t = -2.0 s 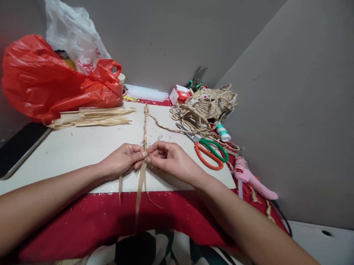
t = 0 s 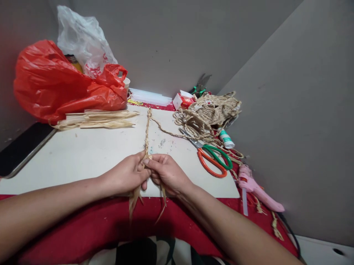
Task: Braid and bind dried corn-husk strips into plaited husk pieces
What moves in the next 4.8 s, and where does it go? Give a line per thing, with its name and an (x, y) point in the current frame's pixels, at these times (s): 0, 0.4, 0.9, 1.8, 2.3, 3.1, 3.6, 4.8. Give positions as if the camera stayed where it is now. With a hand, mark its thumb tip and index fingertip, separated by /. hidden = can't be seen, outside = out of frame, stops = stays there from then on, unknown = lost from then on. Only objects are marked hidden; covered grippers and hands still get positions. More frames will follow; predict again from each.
left hand: (153, 171)/(153, 166) (150, 157)/(151, 157) (150, 161)/(147, 168) (153, 160)/(146, 166) (148, 162)/(145, 170) (153, 160)/(150, 167) (152, 163)/(153, 171) (149, 159)/(147, 169)
right hand: (143, 160)/(145, 169) (148, 158)/(154, 167) (148, 159)/(151, 169) (150, 164)/(153, 172) (154, 162)/(158, 171) (154, 165)/(156, 176) (146, 158)/(155, 171) (147, 163)/(150, 170)

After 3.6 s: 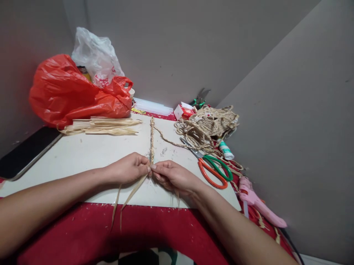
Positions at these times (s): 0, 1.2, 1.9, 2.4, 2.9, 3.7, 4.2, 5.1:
left hand: (156, 171)/(156, 179) (153, 167)/(151, 177) (156, 171)/(151, 179) (158, 173)/(150, 179) (159, 172)/(154, 180) (158, 186)/(157, 185) (153, 168)/(153, 174) (157, 173)/(152, 182)
right hand: (151, 166)/(159, 179) (151, 171)/(154, 178) (159, 173)/(161, 183) (153, 197)/(158, 207) (153, 167)/(159, 182) (152, 171)/(157, 183) (153, 171)/(155, 179) (159, 180)/(161, 193)

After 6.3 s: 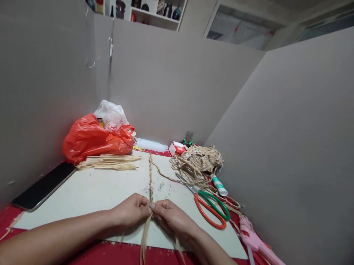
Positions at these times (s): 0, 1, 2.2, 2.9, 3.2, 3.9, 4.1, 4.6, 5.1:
braided corn-husk cord with loose ends: (151, 194) (152, 192) (149, 197) (149, 194) (149, 193) (150, 193) (151, 192) (149, 192) (147, 174)
wide dried corn-husk strip: hidden hidden (110, 159) (125, 160) (128, 159) hidden hidden hidden hidden
left hand: (152, 211)/(149, 218) (153, 202)/(150, 215) (148, 211)/(150, 219) (148, 211)/(147, 218) (151, 209)/(148, 219) (152, 209)/(148, 219) (153, 209)/(148, 219) (152, 207)/(145, 214) (151, 183)/(148, 193)
right hand: (150, 202)/(162, 218) (152, 203)/(153, 215) (118, 166)/(118, 167) (128, 154)/(129, 151) (132, 154)/(133, 154) (156, 152)/(155, 154) (165, 156)/(165, 158) (149, 159)/(153, 161) (160, 145)/(162, 148)

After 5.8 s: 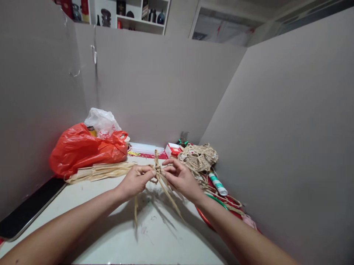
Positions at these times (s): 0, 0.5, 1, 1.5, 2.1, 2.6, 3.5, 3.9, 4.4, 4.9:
braided corn-husk cord with loose ends: (157, 170) (158, 176) (157, 177) (155, 177) (157, 179) (159, 186) (155, 175) (148, 170) (153, 175) (157, 179)
left hand: (156, 172)/(153, 182) (156, 174)/(153, 180) (156, 180)/(153, 187) (154, 175)/(149, 179) (156, 178)/(151, 187) (159, 185)/(156, 195) (154, 178)/(149, 186) (143, 174)/(139, 179) (148, 182)/(146, 188) (156, 189)/(156, 196)
right hand: (162, 172)/(164, 167) (163, 179)/(162, 180) (165, 185)/(157, 182) (180, 179)/(174, 176) (178, 183)/(171, 174) unknown

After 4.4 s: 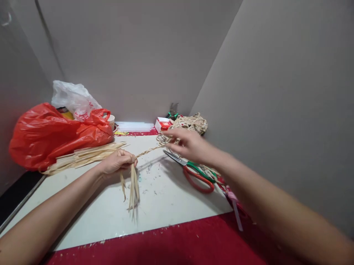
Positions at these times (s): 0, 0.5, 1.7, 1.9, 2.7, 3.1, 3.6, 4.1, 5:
braided corn-husk cord with loose ends: (141, 155) (144, 159) (151, 155) (148, 154) (149, 160) (152, 163) (152, 162) (142, 152) (137, 144)
left hand: (135, 163)/(135, 169) (145, 169)/(145, 176) (147, 174)/(146, 182) (145, 171)/(145, 176) (147, 171)/(147, 176) (149, 174)/(146, 176) (145, 171)/(144, 180) (143, 158)/(143, 160) (137, 145)/(136, 145)
right hand: (171, 145)/(164, 135) (150, 155)/(153, 154) (157, 153)/(159, 158) (155, 156)/(150, 155) (149, 160)/(151, 159) (155, 167)/(159, 168) (161, 155)/(166, 156) (143, 142)/(144, 143) (139, 139)/(138, 138)

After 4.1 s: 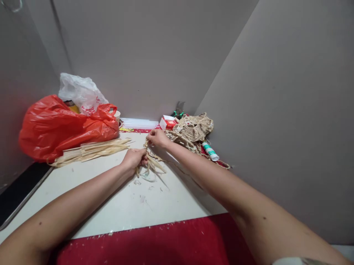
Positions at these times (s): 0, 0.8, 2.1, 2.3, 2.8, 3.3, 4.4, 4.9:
braided corn-husk cord with loose ends: (147, 148) (141, 140) (142, 139) (142, 139) (142, 139) (141, 139) stops
left hand: (148, 154)/(148, 156) (142, 141)/(141, 140) (143, 141)/(141, 146) (144, 143)/(142, 147) (145, 145)/(141, 148) (145, 145)/(140, 145) (143, 146)/(142, 149) (139, 147)/(136, 150)
right hand: (148, 138)/(149, 139) (143, 135)/(142, 134) (144, 144)/(146, 144) stops

